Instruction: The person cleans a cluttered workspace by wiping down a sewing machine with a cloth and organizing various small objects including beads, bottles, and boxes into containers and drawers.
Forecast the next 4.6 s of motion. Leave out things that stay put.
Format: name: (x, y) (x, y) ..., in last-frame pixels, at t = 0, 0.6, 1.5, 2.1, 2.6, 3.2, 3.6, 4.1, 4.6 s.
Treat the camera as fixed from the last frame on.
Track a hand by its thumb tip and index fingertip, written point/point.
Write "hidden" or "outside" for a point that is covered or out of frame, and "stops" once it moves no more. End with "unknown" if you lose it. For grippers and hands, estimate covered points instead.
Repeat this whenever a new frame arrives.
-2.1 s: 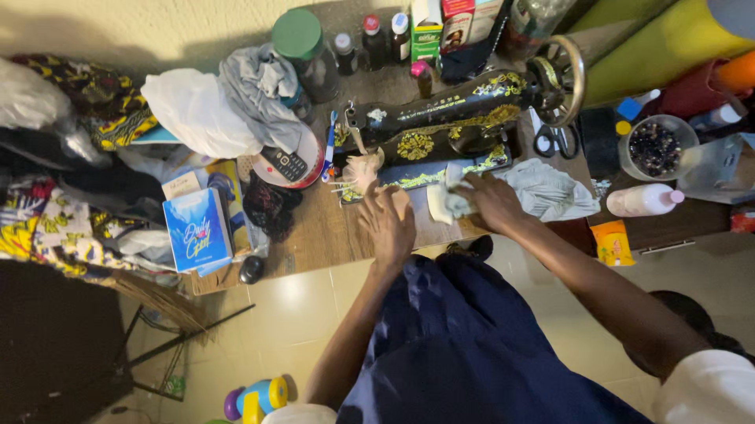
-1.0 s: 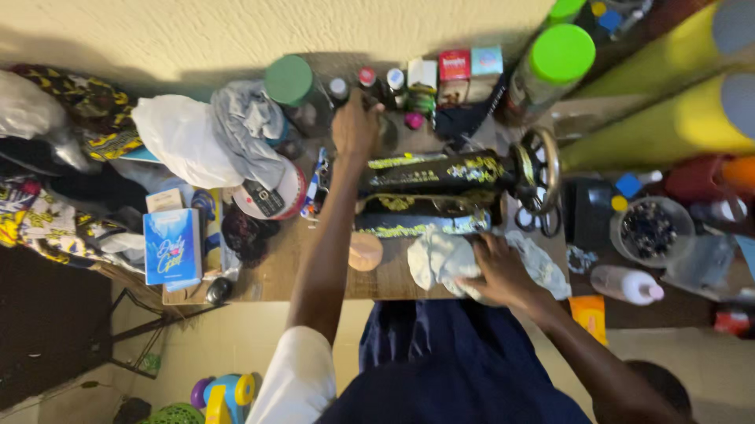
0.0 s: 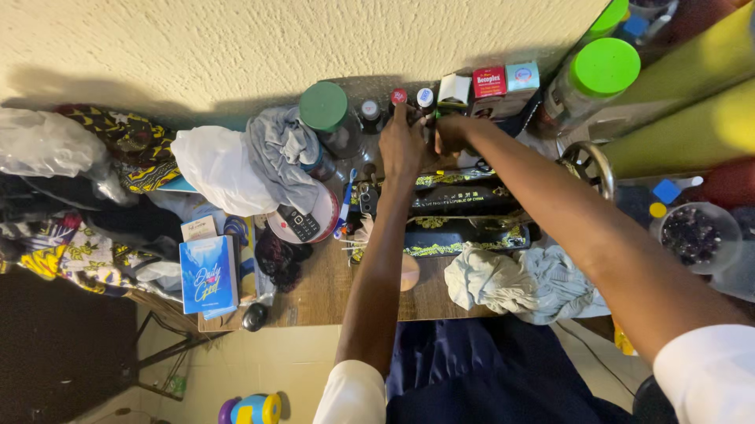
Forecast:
pale blue-white cleaning cloth: (517, 283) (517, 283) (517, 283) (517, 283) (517, 283) (520, 297) (675, 327) (441, 261) (419, 279)
brass bell with wooden handle: (456, 152) (456, 152) (457, 137) (419, 128) (399, 141) stops
silver pill blister pack: hidden hidden hidden (502, 56) (497, 79) stops
left hand: (421, 121)/(409, 111) (432, 134)/(405, 118) (427, 140)/(409, 132) (424, 141)/(412, 137) (410, 125)/(395, 128) (438, 230)/(431, 219) (443, 227)/(436, 217) (384, 273)/(366, 265) (354, 290)/(346, 283)
right hand: (442, 151)/(438, 152) (454, 106)/(451, 100) (474, 146)/(462, 132) (540, 64)/(543, 35) (540, 260)/(548, 255) (527, 326)/(532, 282) (652, 357)/(657, 320) (402, 257)/(424, 233) (403, 297)/(393, 275)

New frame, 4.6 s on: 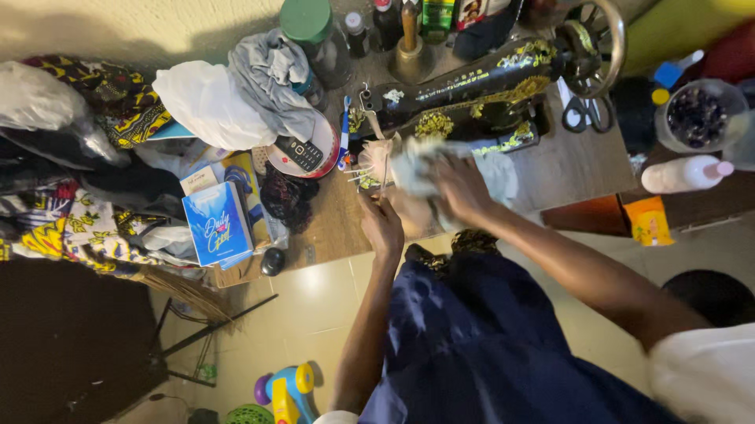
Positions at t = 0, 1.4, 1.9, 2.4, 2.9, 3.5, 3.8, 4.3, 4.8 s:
pale blue-white cleaning cloth: (448, 177) (461, 186) (510, 222) (545, 190) (545, 194) (541, 195) (547, 179) (523, 149) (533, 184)
left hand: (384, 198)/(374, 194) (426, 162)/(421, 162) (493, 137)/(486, 135) (560, 110)/(550, 104) (576, 97)/(559, 102) (571, 104)/(578, 82) (566, 147)/(573, 124) (446, 279)/(443, 269) (456, 309)/(459, 306)
right hand: (434, 198)/(421, 176) (459, 202)/(443, 179) (541, 217)/(529, 203) (575, 187)/(562, 161) (576, 192)/(564, 157) (578, 190)/(567, 165) (587, 175)/(580, 154) (518, 199)/(523, 169) (475, 297)/(472, 294)

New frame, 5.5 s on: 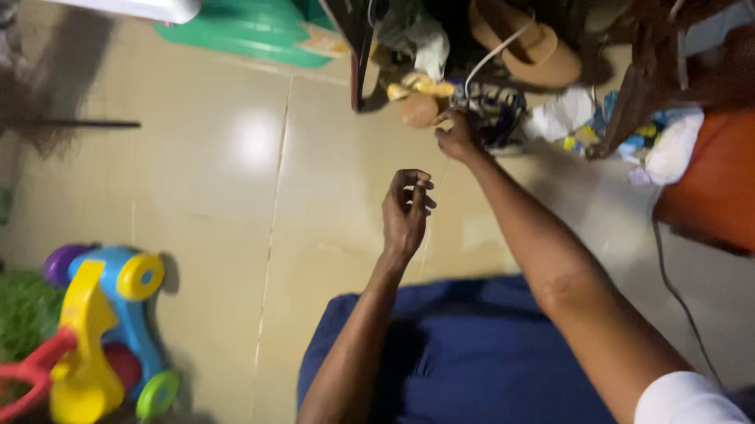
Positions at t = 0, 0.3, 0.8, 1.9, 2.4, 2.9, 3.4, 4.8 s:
round peach powder puff: (419, 111) (414, 133) (395, 114) hidden hidden hidden hidden hidden
tan flat shoe: (527, 45) (527, 45) (527, 45) (527, 45) (527, 45) (495, 89) (329, 166) (105, 335)
green and white striped sock: (415, 38) (415, 38) (415, 100) (427, 157) (419, 148) (416, 147) (333, 175) (171, 299)
small black strap piece: hidden hidden hidden hidden (397, 92) (381, 105) (305, 132) (224, 293)
left hand: (418, 182)/(421, 181) (400, 131)/(390, 129) (395, 116)/(386, 115) (418, 115)/(420, 115) (406, 100)/(403, 106) (394, 100)/(392, 114) (313, 127)/(328, 141) (221, 287)/(233, 285)
right hand: (438, 131)/(437, 126) (423, 131)/(424, 119) (444, 112)/(439, 104) (449, 91)/(450, 85) (457, 60)/(447, 64) (457, 96)/(462, 98) (360, 130)/(374, 120) (158, 292)/(125, 310)

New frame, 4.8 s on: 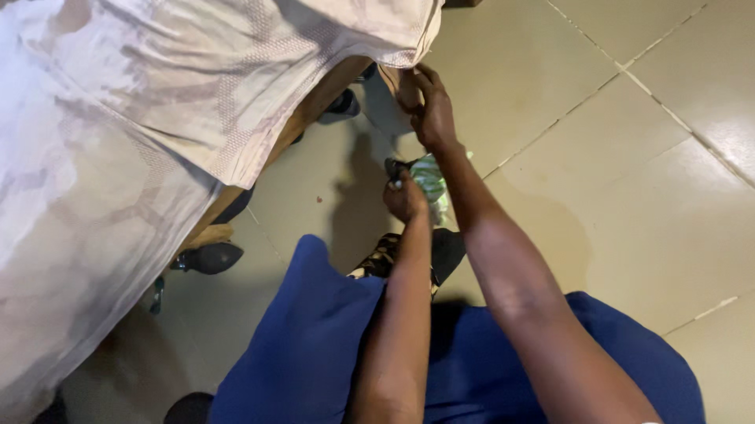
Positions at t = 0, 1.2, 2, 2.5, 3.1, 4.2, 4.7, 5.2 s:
tan flat shoe: (399, 85) (293, 156) hidden hidden hidden hidden hidden hidden
green and white striped sock: (431, 183) (497, 181) (534, 322) (525, 348) (513, 381) outside outside outside
small black strap piece: (395, 170) (440, 160) (552, 294) (550, 325) (545, 378) outside outside outside
left hand: (404, 170)/(401, 178) (445, 172)/(450, 173) (541, 297)/(526, 295) (544, 321)/(528, 323) (550, 378)/(526, 367) outside outside outside
right hand: (421, 116)/(410, 77) (461, 128)/(452, 124) (573, 348)/(602, 361) (491, 379)/(501, 388) (507, 410)/(520, 409) outside outside outside

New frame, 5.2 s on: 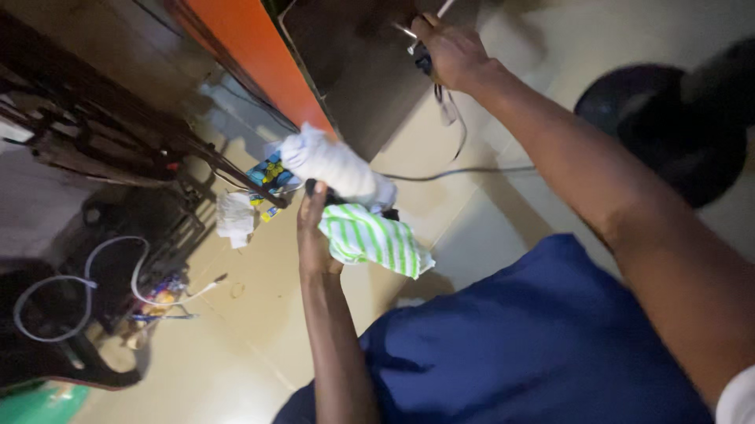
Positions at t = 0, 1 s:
green and white striped sock: (373, 239) (465, 157)
small black strap piece: (319, 190) (446, 68)
dark blue cord: (429, 65) (579, 74)
white sock: (336, 168) (489, 19)
dark wooden drawer with metal handle: (428, 24) outside
left hand: (321, 185)/(333, 172) (470, 74)/(443, 79)
right hand: (432, 61)/(422, 33) (552, 90)/(547, 66)

